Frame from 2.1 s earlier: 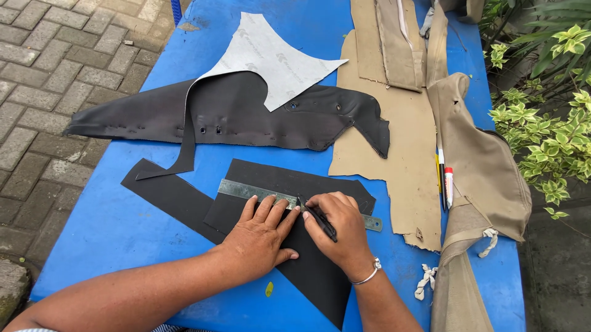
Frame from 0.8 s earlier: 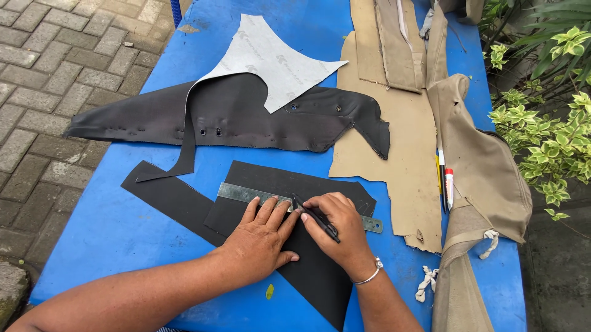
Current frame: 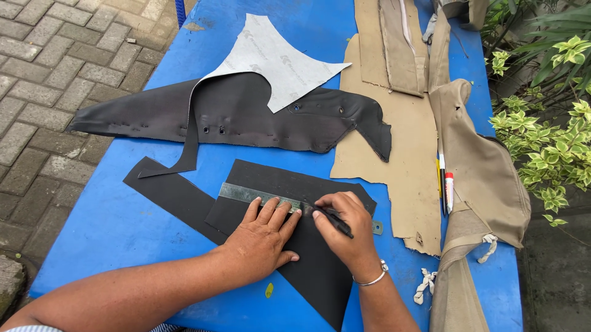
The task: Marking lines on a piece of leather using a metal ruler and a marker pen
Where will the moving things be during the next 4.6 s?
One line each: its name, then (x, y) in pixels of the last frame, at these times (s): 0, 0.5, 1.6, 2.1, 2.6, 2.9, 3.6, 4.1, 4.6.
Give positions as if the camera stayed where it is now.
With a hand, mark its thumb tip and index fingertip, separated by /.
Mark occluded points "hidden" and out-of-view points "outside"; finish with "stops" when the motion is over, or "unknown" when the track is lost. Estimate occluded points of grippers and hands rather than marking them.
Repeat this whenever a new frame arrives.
black marker pen: (331, 219) (314, 222) (323, 217) (337, 217) (325, 209) (320, 205) (264, 184) (280, 186) (285, 187)
left hand: (299, 257)/(298, 211) (298, 258)/(298, 216) (299, 260)/(301, 215) (298, 260)/(298, 223) (298, 256)/(298, 215) (298, 252)/(296, 211) stops
right hand: (318, 213)/(316, 207) (301, 219)/(300, 212) (309, 215)/(308, 211) (321, 213)/(320, 211) (312, 202)/(317, 197) (314, 202)/(312, 195) (258, 184)/(256, 179) (273, 186)/(274, 182) (278, 188)/(280, 185)

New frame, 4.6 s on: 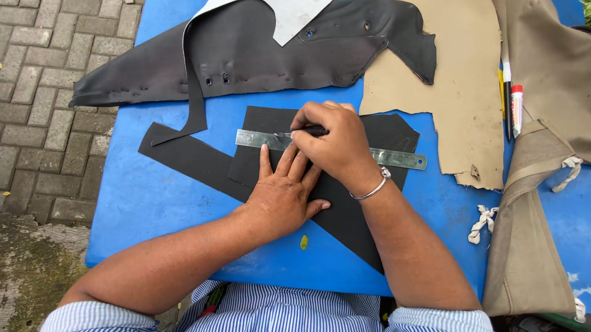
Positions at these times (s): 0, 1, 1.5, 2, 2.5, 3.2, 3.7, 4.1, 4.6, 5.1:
black marker pen: (303, 132) (314, 130) (309, 130) (305, 131) (296, 132) (327, 127) (313, 131) (306, 132) stops
right hand: (295, 134)/(297, 130) (305, 129)/(307, 129) (299, 131)/(302, 128) (294, 133)/(297, 130) (283, 134)/(284, 126) (317, 122)/(324, 127) (300, 127)/(306, 127) (293, 131)/(300, 128) stops

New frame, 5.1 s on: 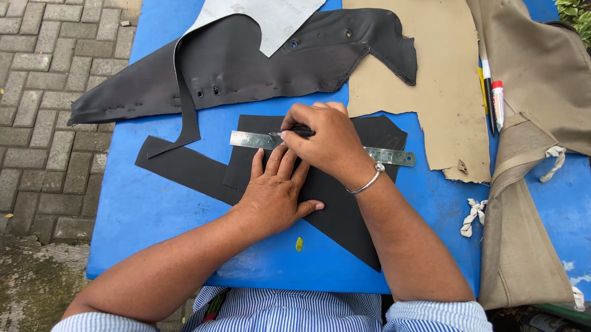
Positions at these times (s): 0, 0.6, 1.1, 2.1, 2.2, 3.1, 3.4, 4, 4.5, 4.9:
black marker pen: (294, 133) (311, 129) (296, 132) (293, 128) (289, 132) (337, 115) (286, 133) (285, 133) (283, 131) (343, 113)
right hand: (284, 133)/(288, 130) (299, 129)/(304, 129) (287, 136)/(289, 129) (280, 130)/(284, 123) (278, 134)/(283, 126) (326, 116)/(323, 117) (281, 135)/(282, 129) (279, 137)/(280, 130) (277, 135)/(276, 127) (333, 112)/(335, 115)

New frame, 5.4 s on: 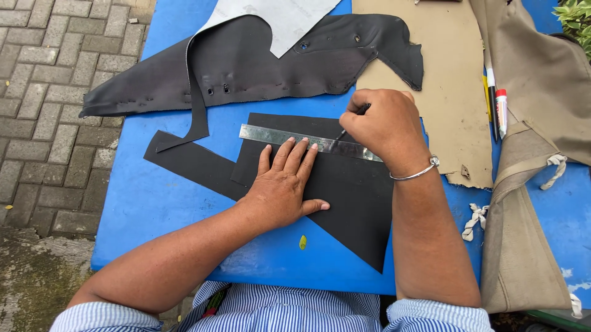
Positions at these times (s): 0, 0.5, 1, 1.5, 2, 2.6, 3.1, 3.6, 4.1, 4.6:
black marker pen: (353, 121) (336, 120) (334, 119) (333, 121) (339, 121) (337, 120) (334, 119) (323, 121) (319, 122) (350, 131)
right hand: (348, 114)/(349, 120) (333, 115)/(334, 120) (327, 114)/(328, 118) (325, 117)/(328, 120) (332, 115)/(332, 120) (331, 116)/(331, 120) (327, 113)/(328, 119) (317, 116)/(316, 118) (314, 119)/(312, 118) (336, 125)/(343, 129)

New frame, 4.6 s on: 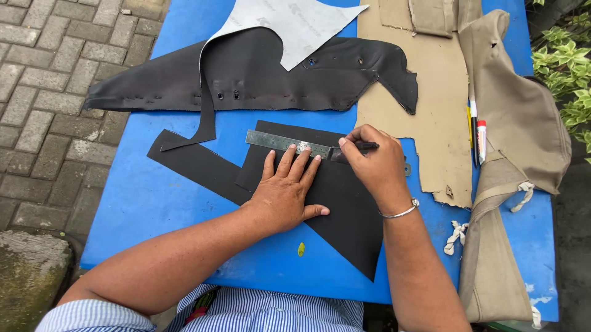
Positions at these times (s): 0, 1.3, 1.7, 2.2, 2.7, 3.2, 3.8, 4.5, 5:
black marker pen: (355, 146) (351, 153) (395, 149) (410, 150) (395, 150) (392, 150) (374, 153) (354, 158) (349, 159)
right hand: (342, 139)/(348, 144) (340, 151)/(343, 145) (383, 146)/(386, 141) (396, 145)/(400, 140) (381, 146)/(383, 140) (380, 145)/(382, 142) (362, 148)/(365, 144) (341, 155)/(346, 152) (337, 153)/(341, 152)

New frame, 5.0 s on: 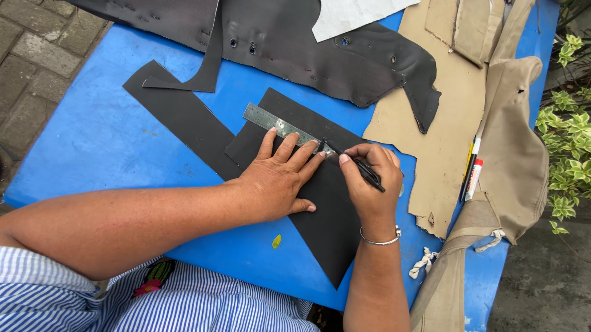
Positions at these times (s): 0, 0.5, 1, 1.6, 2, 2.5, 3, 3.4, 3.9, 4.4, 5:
black marker pen: (355, 165) (355, 166) (392, 168) (387, 175) (367, 169) (366, 169) (344, 172) (375, 174) (375, 172) (377, 176) (336, 157)
left hand: (314, 207)/(317, 156) (313, 209)/(317, 158) (312, 208)/(315, 159) (312, 208)/(315, 161) (312, 208)/(316, 160) (312, 208)/(315, 161) (309, 214)/(315, 166) stops
right hand: (344, 155)/(349, 155) (344, 160)/(347, 160) (382, 163)/(384, 164) (368, 168)/(368, 168) (354, 163)/(356, 161) (357, 160)/(361, 160) (330, 161)/(335, 162) (363, 166)/(365, 164) (361, 166)/(365, 163) (363, 170)/(365, 166) (325, 150)/(330, 144)

